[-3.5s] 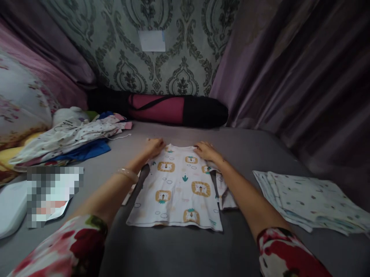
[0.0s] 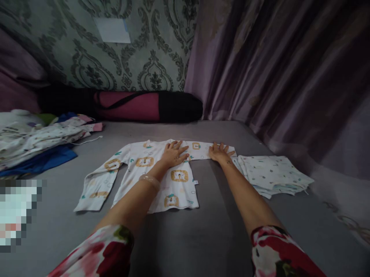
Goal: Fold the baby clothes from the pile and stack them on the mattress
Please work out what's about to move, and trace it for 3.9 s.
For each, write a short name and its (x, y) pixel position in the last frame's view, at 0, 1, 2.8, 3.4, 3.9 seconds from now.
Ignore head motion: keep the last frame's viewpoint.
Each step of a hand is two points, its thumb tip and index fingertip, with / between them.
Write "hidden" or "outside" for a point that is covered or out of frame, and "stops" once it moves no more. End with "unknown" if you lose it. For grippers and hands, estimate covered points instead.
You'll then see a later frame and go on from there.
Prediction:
left hand: (188, 155)/(188, 147) (149, 156)/(148, 144) unknown
right hand: (210, 145)/(215, 142) (180, 151)/(182, 144) (125, 153)/(129, 146) (120, 156)/(129, 145) (126, 156)/(129, 144)

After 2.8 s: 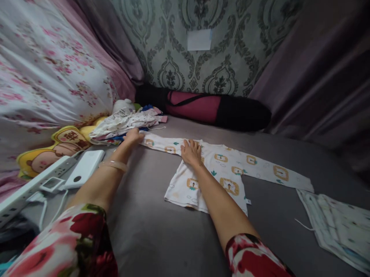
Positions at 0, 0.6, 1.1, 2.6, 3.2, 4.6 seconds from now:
white lion-print baby shirt: (209, 172) (209, 173) (209, 173) (212, 180) (210, 180) (209, 177)
right hand: (182, 147)/(184, 141) (177, 148)/(185, 140) (181, 149)/(185, 140) (242, 218)/(246, 223) (253, 224)/(246, 222) (245, 172)/(240, 169)

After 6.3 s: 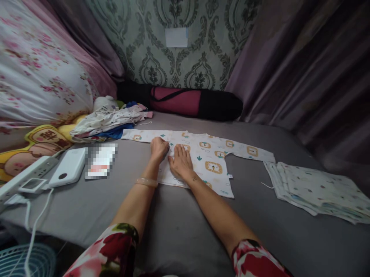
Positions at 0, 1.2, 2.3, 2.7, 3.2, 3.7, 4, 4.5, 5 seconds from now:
left hand: (166, 143)/(166, 143) (186, 150)/(184, 143) (192, 165)/(193, 160) (193, 187)/(193, 170) (195, 188)/(192, 190) (191, 141)/(190, 136) (193, 138)/(188, 132) (198, 140)/(199, 134) (205, 147)/(206, 142)
right hand: (169, 156)/(176, 146) (204, 149)/(207, 142) (202, 164)/(199, 157) (197, 183)/(195, 169) (203, 200)/(196, 195) (201, 145)/(204, 138) (200, 141)/(203, 136) (210, 135)/(209, 130) (267, 153)/(268, 153)

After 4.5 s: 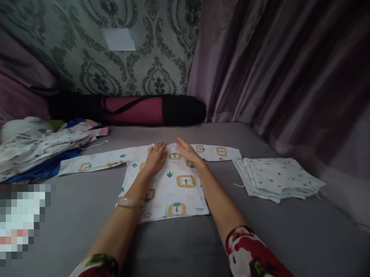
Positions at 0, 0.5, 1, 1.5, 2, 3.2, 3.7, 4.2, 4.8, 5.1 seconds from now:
left hand: (166, 152)/(166, 145) (175, 158)/(176, 151) (174, 157)/(176, 152) (194, 154)/(194, 148) (199, 161)/(194, 145) (150, 138)/(157, 146) (154, 149)/(151, 147) (150, 149)/(147, 146) (145, 151)/(145, 143) (145, 149)/(147, 144)
right hand: (178, 144)/(176, 138) (233, 150)/(234, 149) (229, 149)/(229, 148) (234, 130)/(234, 131) (222, 121)/(223, 122) (171, 135)/(167, 136) (201, 131)/(196, 133) (177, 147)/(183, 140) stops

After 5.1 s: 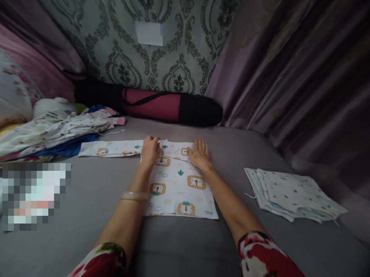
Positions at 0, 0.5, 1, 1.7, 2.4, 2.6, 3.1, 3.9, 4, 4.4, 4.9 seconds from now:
left hand: (159, 144)/(161, 140) (163, 153)/(163, 147) (154, 147)/(152, 142) (145, 143)/(141, 141) (148, 144)/(144, 143) (148, 145)/(144, 143) (150, 145)/(145, 144) (148, 146)/(145, 144) (148, 146)/(144, 144) (147, 145)/(144, 143) (130, 132)/(129, 134)
right hand: (188, 148)/(195, 141) (185, 149)/(190, 142) (174, 152)/(176, 144) (150, 150)/(155, 141) (160, 147)/(165, 140) unknown

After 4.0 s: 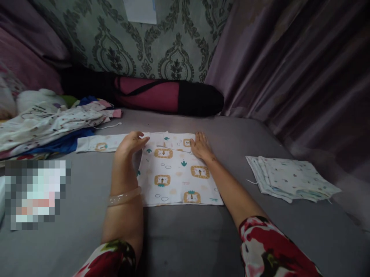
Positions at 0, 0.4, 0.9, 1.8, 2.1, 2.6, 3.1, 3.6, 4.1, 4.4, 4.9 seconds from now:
left hand: (148, 139)/(144, 137) (148, 138)/(144, 137) (129, 125)/(128, 127) (95, 147)/(79, 147) (89, 129)/(88, 129) (111, 102)/(112, 106) (152, 111)/(162, 116) (149, 147)/(148, 143) (143, 154)/(149, 152) (143, 152)/(148, 153) (150, 138)/(156, 137)
right hand: (191, 140)/(197, 133) (181, 142)/(182, 135) (169, 145)/(170, 136) (169, 144)/(171, 136) (147, 143)/(148, 133) (135, 150)/(146, 133) (190, 127)/(176, 130) (187, 134)/(187, 133) (193, 138)/(191, 138) (194, 141)/(194, 143) (196, 141)/(195, 137)

